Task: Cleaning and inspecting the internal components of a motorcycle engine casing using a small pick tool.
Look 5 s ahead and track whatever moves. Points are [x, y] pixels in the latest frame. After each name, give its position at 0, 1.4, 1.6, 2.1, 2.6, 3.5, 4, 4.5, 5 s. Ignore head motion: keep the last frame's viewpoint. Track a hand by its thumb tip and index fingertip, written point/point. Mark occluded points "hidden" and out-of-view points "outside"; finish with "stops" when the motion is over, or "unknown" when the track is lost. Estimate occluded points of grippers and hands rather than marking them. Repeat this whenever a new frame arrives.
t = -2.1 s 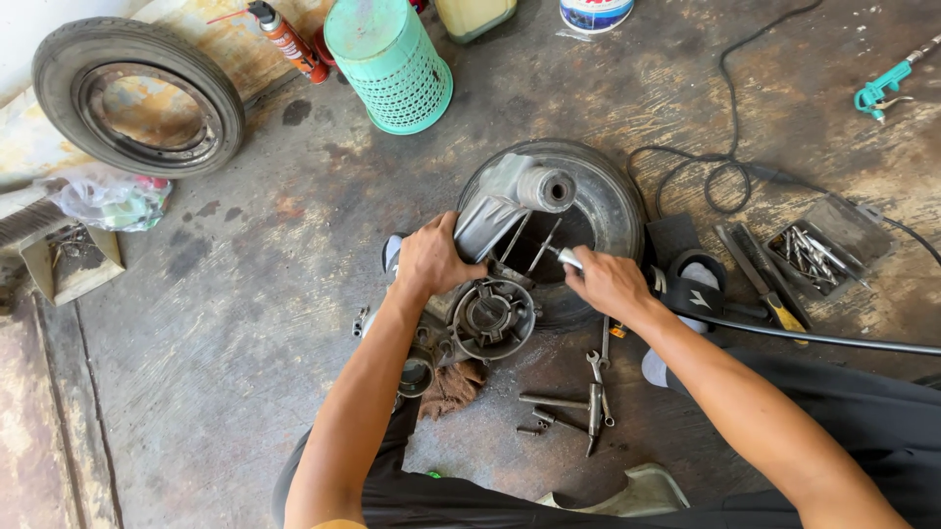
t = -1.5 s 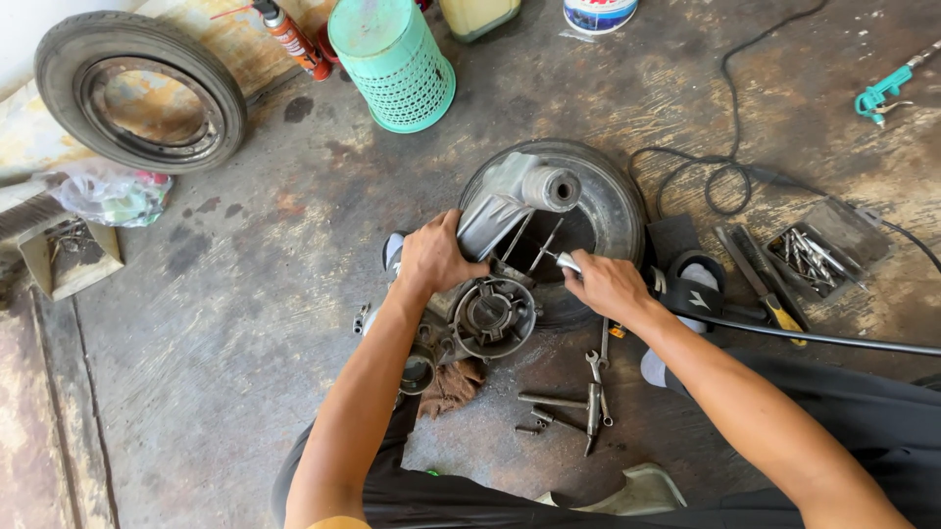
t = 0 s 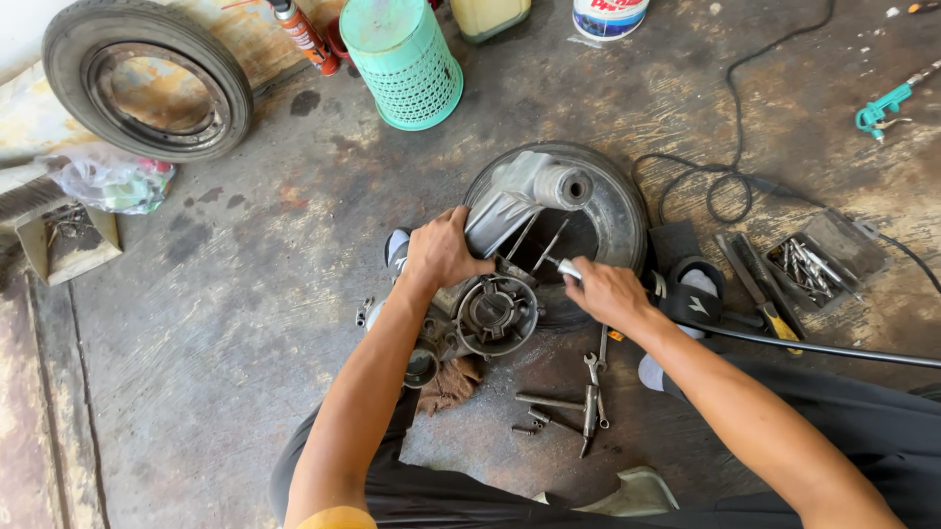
silver metal engine casing: [475, 264] [479, 263] [480, 263] [481, 265] [483, 267] [493, 273] stops
silver rotary pick tool with black flexible shaft: [570, 270] [570, 275] [572, 273] [573, 267] [588, 266] [581, 281] stops
left hand: [495, 264]/[465, 220] [497, 264]/[468, 218] [497, 264]/[470, 218] [503, 268]/[471, 222] [517, 282]/[489, 230] [528, 285]/[505, 234] stops
right hand: [571, 279]/[579, 274] [568, 285]/[578, 279] [570, 280]/[580, 277] [574, 277]/[586, 275] [586, 274]/[599, 268] [579, 282]/[593, 288] [579, 285]/[595, 291] stops

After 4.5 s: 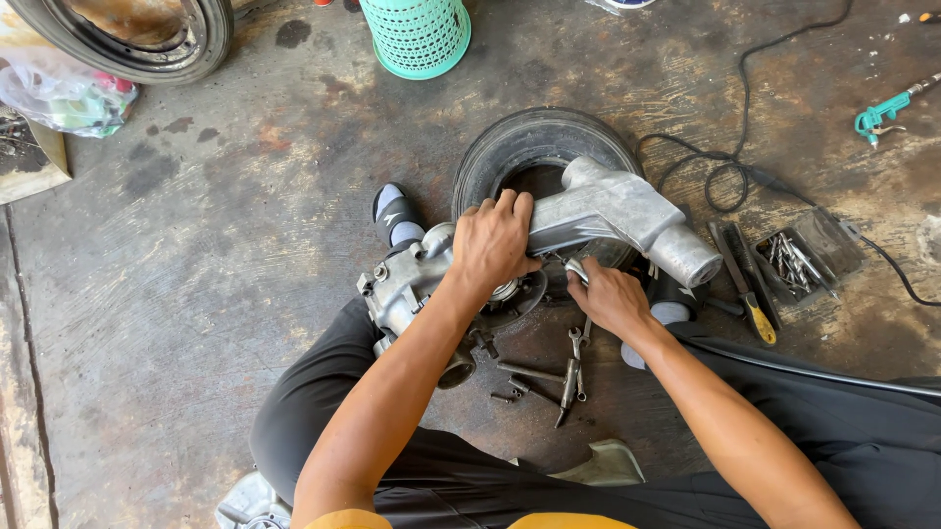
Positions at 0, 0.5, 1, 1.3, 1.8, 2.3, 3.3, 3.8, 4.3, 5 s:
silver rotary pick tool with black flexible shaft: [576, 269] [578, 266] [578, 266] [579, 267] [579, 268] [586, 260] [598, 249] [600, 246] [593, 247] [591, 249]
right hand: [573, 273]/[587, 278] [574, 274]/[588, 276] [573, 273]/[589, 276] [575, 274]/[590, 277] [578, 274]/[591, 275] [581, 268]/[594, 271] [592, 256]/[609, 266] [588, 252]/[612, 265] [585, 254]/[607, 267] [582, 256]/[604, 268]

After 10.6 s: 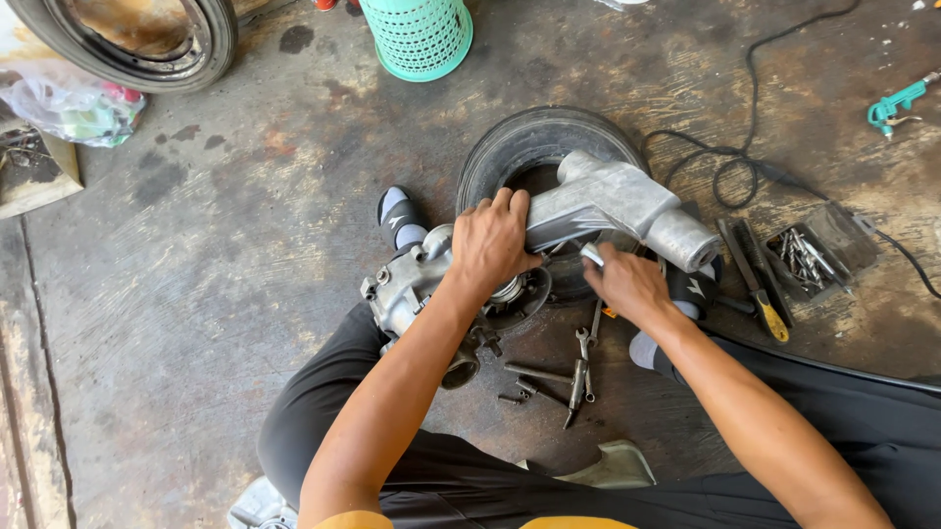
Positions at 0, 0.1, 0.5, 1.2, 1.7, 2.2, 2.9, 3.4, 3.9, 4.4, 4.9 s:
silver metal engine casing: [497, 245] [496, 246] [494, 247] [492, 247] [490, 246] [488, 247] [492, 251] [478, 249] stops
silver rotary pick tool with black flexible shaft: [593, 254] [589, 255] [580, 264] [583, 258] [587, 256] [587, 255] [622, 252] [614, 255] [598, 254] stops
left hand: [538, 260]/[516, 208] [535, 259]/[514, 207] [533, 259]/[512, 208] [531, 258]/[510, 207] [532, 261]/[507, 206] [530, 259]/[505, 208] [525, 263]/[495, 205] [509, 238]/[475, 212] stops
right hand: [591, 263]/[603, 267] [588, 264]/[601, 269] [577, 270]/[592, 271] [581, 270]/[595, 270] [585, 264]/[597, 266] [583, 265]/[598, 265] [615, 260]/[628, 255] [612, 263]/[623, 257] [597, 262]/[608, 257] stops

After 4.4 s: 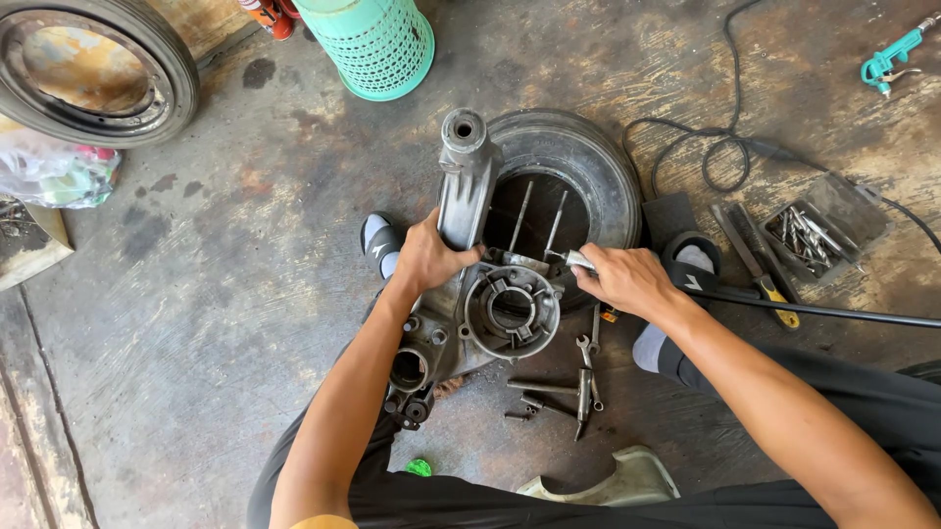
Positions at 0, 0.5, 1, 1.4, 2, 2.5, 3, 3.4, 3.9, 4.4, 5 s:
silver metal engine casing: [457, 266] [458, 268] [452, 264] [459, 231] [465, 230] [467, 239] stops
silver rotary pick tool with black flexible shaft: [581, 262] [583, 256] [622, 234] [628, 233] [612, 266] [604, 266] [588, 275] [589, 274] [578, 280] stops
left hand: [486, 251]/[455, 225] [487, 251]/[456, 226] [478, 249]/[448, 228] [486, 228]/[467, 196] [519, 199]/[473, 175] [512, 228]/[469, 181] [504, 227]/[467, 180] stops
right hand: [580, 269]/[590, 261] [582, 263]/[593, 256] [620, 237]/[625, 235] [623, 239]/[629, 237] [606, 277]/[618, 263] [598, 274]/[610, 255] [583, 282]/[589, 266] [584, 281]/[590, 265] [571, 291]/[580, 275] stops

